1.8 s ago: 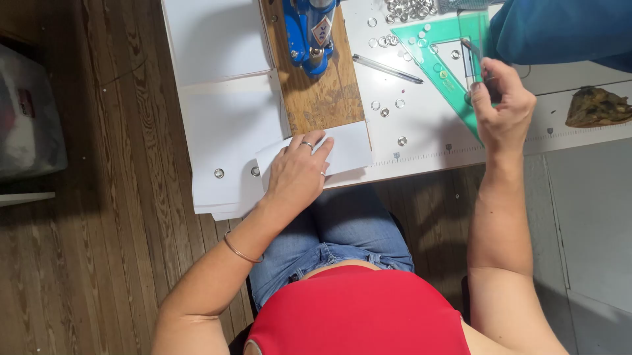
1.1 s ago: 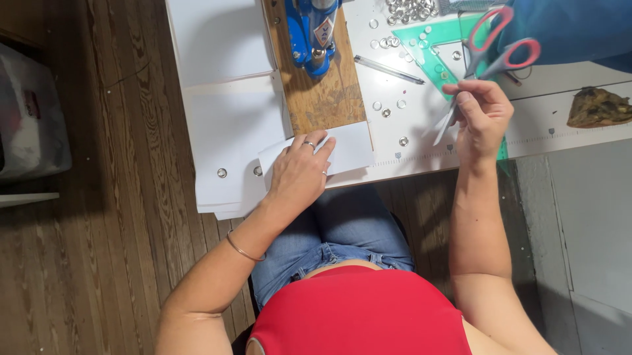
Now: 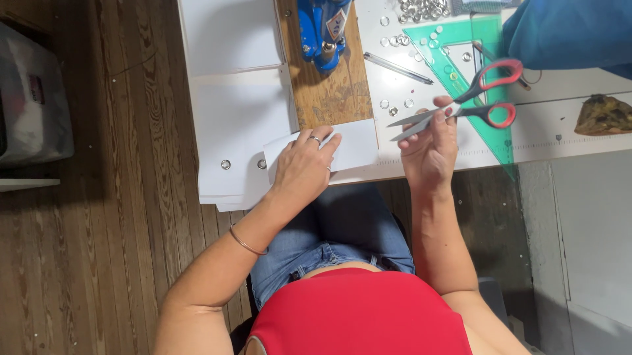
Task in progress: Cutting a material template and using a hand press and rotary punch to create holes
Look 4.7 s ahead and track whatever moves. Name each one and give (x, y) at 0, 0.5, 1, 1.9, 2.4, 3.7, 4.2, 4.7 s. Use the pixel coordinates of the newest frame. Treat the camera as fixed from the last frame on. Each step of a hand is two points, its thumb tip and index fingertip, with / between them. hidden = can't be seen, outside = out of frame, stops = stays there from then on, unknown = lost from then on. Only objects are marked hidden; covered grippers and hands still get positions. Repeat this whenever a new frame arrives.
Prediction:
red and black scissors: (464, 104) (456, 116) (412, 139) (403, 157) (406, 150) (400, 147) (395, 152) (394, 158)
left hand: (328, 159)/(337, 138) (328, 158)/(337, 138) (325, 155)/(335, 141) (327, 150)/(332, 150) (332, 142)/(325, 127) (331, 140)/(327, 128) (331, 141)/(326, 129) (327, 152)/(333, 160)
right hand: (442, 113)/(439, 101) (408, 119)/(423, 111) (360, 133)/(372, 129) (357, 139)/(367, 143) (359, 137)/(367, 137) (362, 144)/(358, 142) stops

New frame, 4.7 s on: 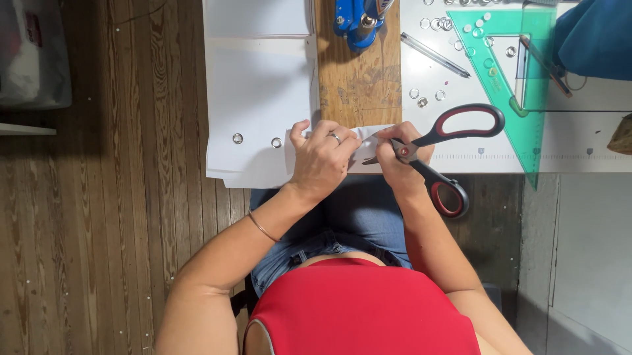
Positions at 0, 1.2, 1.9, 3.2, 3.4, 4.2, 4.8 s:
red and black scissors: (419, 153) (423, 145) (421, 143) (433, 123) (432, 123) (417, 139) (430, 131)
left hand: (349, 138)/(354, 148) (348, 127)/(347, 112) (359, 138)/(357, 120) (360, 127)/(358, 134) (362, 123)/(359, 134) (355, 125)/(354, 126) (357, 121)/(359, 124)

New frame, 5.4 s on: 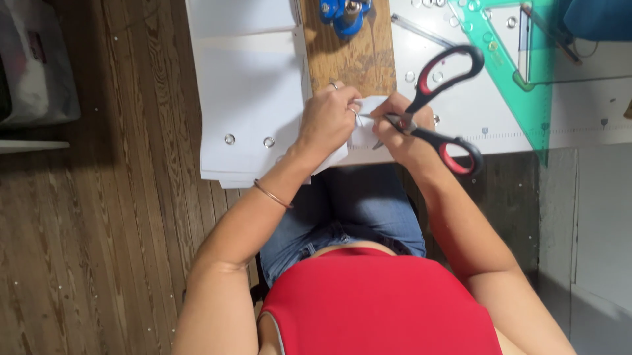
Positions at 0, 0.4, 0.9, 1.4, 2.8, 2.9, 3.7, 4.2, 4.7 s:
red and black scissors: (417, 120) (469, 90) (515, 43) stops
folded white template sheet: (351, 138) (349, 130) (355, 119) (337, 112) (298, 80) (294, 102) (319, 10) (324, 6) outside
left hand: (356, 102)/(361, 103) (349, 105)/(352, 101) (355, 94)/(355, 109) (336, 84)/(346, 95) (300, 120)/(295, 103) (294, 127)/(281, 100) (280, 15)/outside (292, 5)/outside (348, 8)/outside
right hand: (382, 120)/(373, 115) (420, 96)/(418, 94) (501, 74)/(508, 57) (405, 84)/(396, 93) (347, 87)/(344, 71) (335, 106)/(334, 88) outside/(381, 6) outside outside

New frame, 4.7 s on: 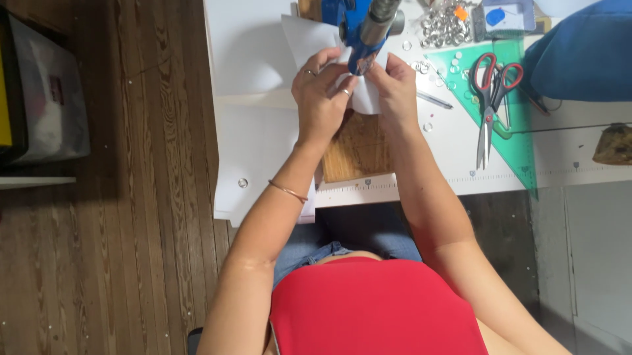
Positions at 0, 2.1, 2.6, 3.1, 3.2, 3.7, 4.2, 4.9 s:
metal lever of the blue hand press: hidden hidden (480, 53) (471, 76) (470, 57) (448, 60) hidden hidden

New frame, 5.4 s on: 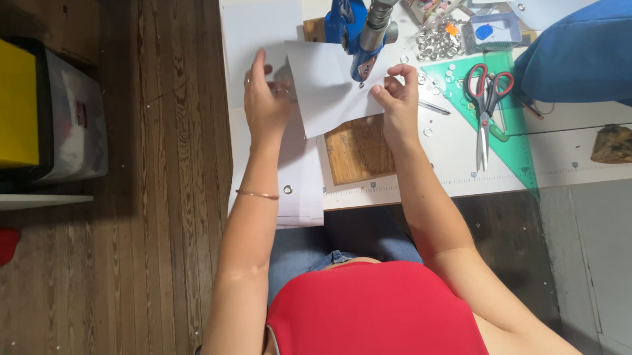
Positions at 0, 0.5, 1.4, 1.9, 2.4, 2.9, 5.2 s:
folded white template sheet: (336, 87) (337, 88) (369, 88) (365, 87) (366, 89) (367, 88) (360, 90)
left hand: (282, 84)/(265, 55) (308, 99)/(313, 86) (348, 95)/(348, 72) (350, 90)/(355, 75) (357, 94)/(361, 82) stops
right hand: (373, 87)/(391, 77) (375, 88)/(375, 79) (400, 90)/(404, 65) stops

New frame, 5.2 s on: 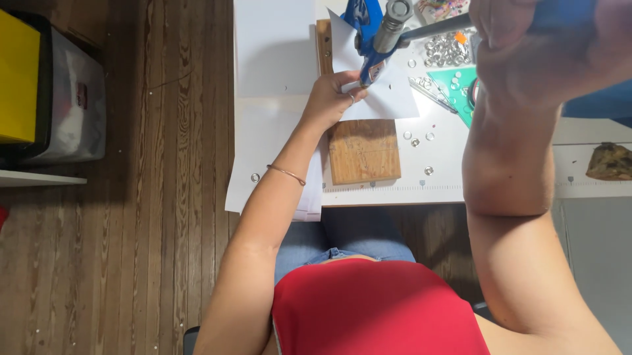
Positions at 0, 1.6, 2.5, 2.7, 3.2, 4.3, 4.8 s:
folded white template sheet: (370, 87) (364, 83) (375, 79) (368, 83) (356, 84) (278, 143) (289, 153)
left hand: (364, 92)/(371, 76) (365, 87)/(365, 71) (369, 91)/(366, 71) (368, 93)/(360, 65) (354, 98)/(352, 67) (263, 162)/(265, 140) (377, 171)/(383, 153)

